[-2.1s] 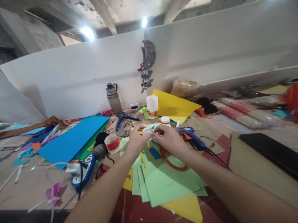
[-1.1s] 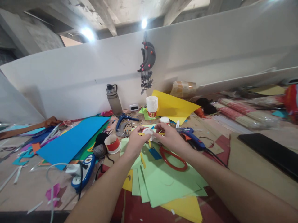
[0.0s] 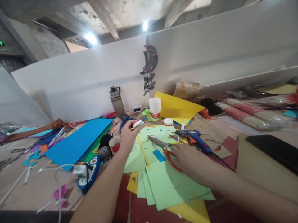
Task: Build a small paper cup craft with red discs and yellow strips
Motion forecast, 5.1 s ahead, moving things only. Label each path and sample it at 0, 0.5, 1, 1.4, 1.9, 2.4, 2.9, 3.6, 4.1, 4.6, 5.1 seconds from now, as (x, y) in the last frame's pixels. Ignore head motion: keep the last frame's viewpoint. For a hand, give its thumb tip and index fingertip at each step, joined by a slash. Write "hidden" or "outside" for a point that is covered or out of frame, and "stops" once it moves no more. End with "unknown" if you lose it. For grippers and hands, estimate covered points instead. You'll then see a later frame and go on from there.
small paper cup base with red disc: (138, 125) (146, 127) (158, 126) (152, 134) (140, 129) (135, 126) (134, 125) (137, 128) stops
red and yellow handled scissors: (168, 149) (168, 149) (168, 149) (168, 149) (171, 149) (183, 139) (173, 146) (175, 144) stops
left hand: (142, 126)/(140, 122) (147, 130)/(150, 128) (152, 136)/(147, 117) (150, 127)/(153, 128) (139, 123)/(139, 124) (132, 121)/(133, 121) (129, 120)/(130, 120) (133, 122)/(135, 122) stops
right hand: (172, 154)/(176, 159) (161, 139)/(163, 120) (158, 133)/(162, 114) (154, 139)/(156, 119) (182, 157)/(172, 150) (177, 152)/(170, 134) (161, 147)/(167, 152) (162, 144)/(167, 152) stops

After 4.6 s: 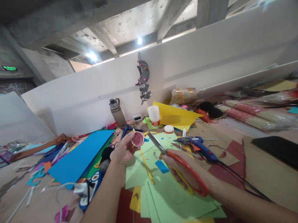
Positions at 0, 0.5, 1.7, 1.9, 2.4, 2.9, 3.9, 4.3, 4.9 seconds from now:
small paper cup base with red disc: (137, 139) (138, 140) (134, 140) (134, 142) (133, 140) (134, 141) (134, 141) (138, 137) (147, 139)
left hand: (134, 134)/(135, 133) (134, 134)/(136, 133) (132, 133)/(134, 134) (132, 133)/(134, 135) (132, 133)/(132, 135) (132, 133)/(133, 135) (132, 133)/(134, 135) (132, 134)/(134, 132) (141, 136)/(143, 134)
right hand: (161, 154)/(169, 164) (161, 155)/(169, 164) (162, 157)/(169, 162) (163, 157)/(171, 167) (162, 160)/(172, 169) (162, 161)/(172, 170) (162, 160)/(171, 169) (163, 156)/(165, 159) (167, 151)/(169, 164)

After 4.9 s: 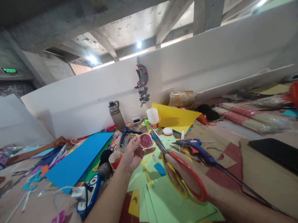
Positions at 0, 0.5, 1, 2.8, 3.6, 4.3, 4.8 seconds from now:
small paper cup base with red disc: (146, 141) (148, 142) (149, 142) (137, 139) (136, 144) (137, 144) (142, 153)
red and yellow handled scissors: (169, 157) (169, 156) (168, 157) hidden (155, 162) (169, 176) (169, 176)
yellow paper strip: (149, 157) (149, 157) (149, 157) (149, 157) (149, 157) (149, 153) (150, 150)
left hand: (140, 139)/(142, 137) (142, 140)/(145, 139) (143, 140)/(145, 139) (133, 135)/(134, 134) (135, 137)/(136, 138) (137, 138)/(136, 140) (142, 146)/(140, 146)

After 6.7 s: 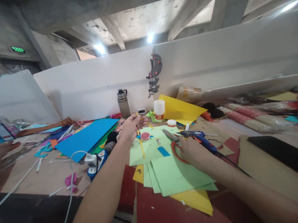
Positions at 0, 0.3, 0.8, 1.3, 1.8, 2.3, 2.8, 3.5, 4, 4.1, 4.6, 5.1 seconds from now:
red and yellow handled scissors: (176, 141) (175, 127) (177, 117) (170, 127) (164, 133) stops
yellow paper strip: (138, 132) (139, 134) (160, 130) (152, 130) (149, 123) stops
left hand: (141, 116)/(140, 116) (142, 118)/(141, 116) (152, 121)/(149, 121) (151, 120)/(148, 122) (147, 119)/(146, 120) (145, 120)/(144, 121) stops
right hand: (183, 147)/(178, 142) (175, 134)/(173, 123) (168, 122)/(170, 115) (161, 132)/(159, 126) (158, 139)/(159, 139) (158, 137)/(159, 139) (158, 138)/(159, 140) stops

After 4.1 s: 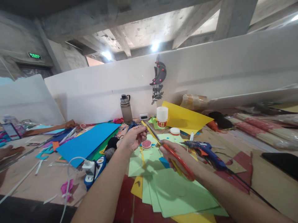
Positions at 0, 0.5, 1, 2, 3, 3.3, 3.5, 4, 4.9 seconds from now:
yellow paper strip: (149, 131) (150, 131) (150, 131) (150, 131) (150, 132) (152, 137) (155, 140) (155, 139) (154, 136)
left hand: (147, 127)/(146, 128) (147, 127)/(146, 129) (147, 127)/(146, 129) (146, 127)/(146, 128) (146, 127)/(146, 128) (148, 130)/(147, 130) (150, 131)/(150, 131) stops

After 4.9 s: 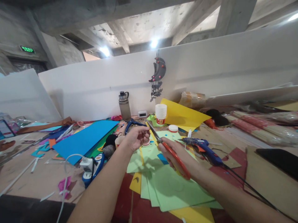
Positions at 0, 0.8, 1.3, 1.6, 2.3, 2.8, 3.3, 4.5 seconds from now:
small paper cup base with red disc: (146, 142) (146, 142) (146, 142) (146, 142) (146, 142) (146, 141) (147, 140) (148, 125)
red and yellow handled scissors: (163, 144) (164, 145) (169, 136) (169, 136) (168, 147) (173, 148) stops
yellow paper strip: (152, 133) (153, 134) (155, 134) (159, 136) (156, 135) (167, 139) (170, 167) (165, 165)
left hand: (149, 129)/(148, 130) (149, 129)/(148, 130) (151, 128)/(150, 130) (156, 130)/(155, 133) (153, 129)/(150, 131) (163, 137)/(163, 138) (148, 148)/(150, 136) (143, 122)/(146, 121)
right hand: (157, 148)/(160, 149) (157, 146)/(160, 149) (163, 139)/(164, 141) (161, 138)/(162, 133) (169, 147)/(171, 147) (164, 135)/(166, 136) (161, 157)/(158, 156) (206, 153)/(210, 156)

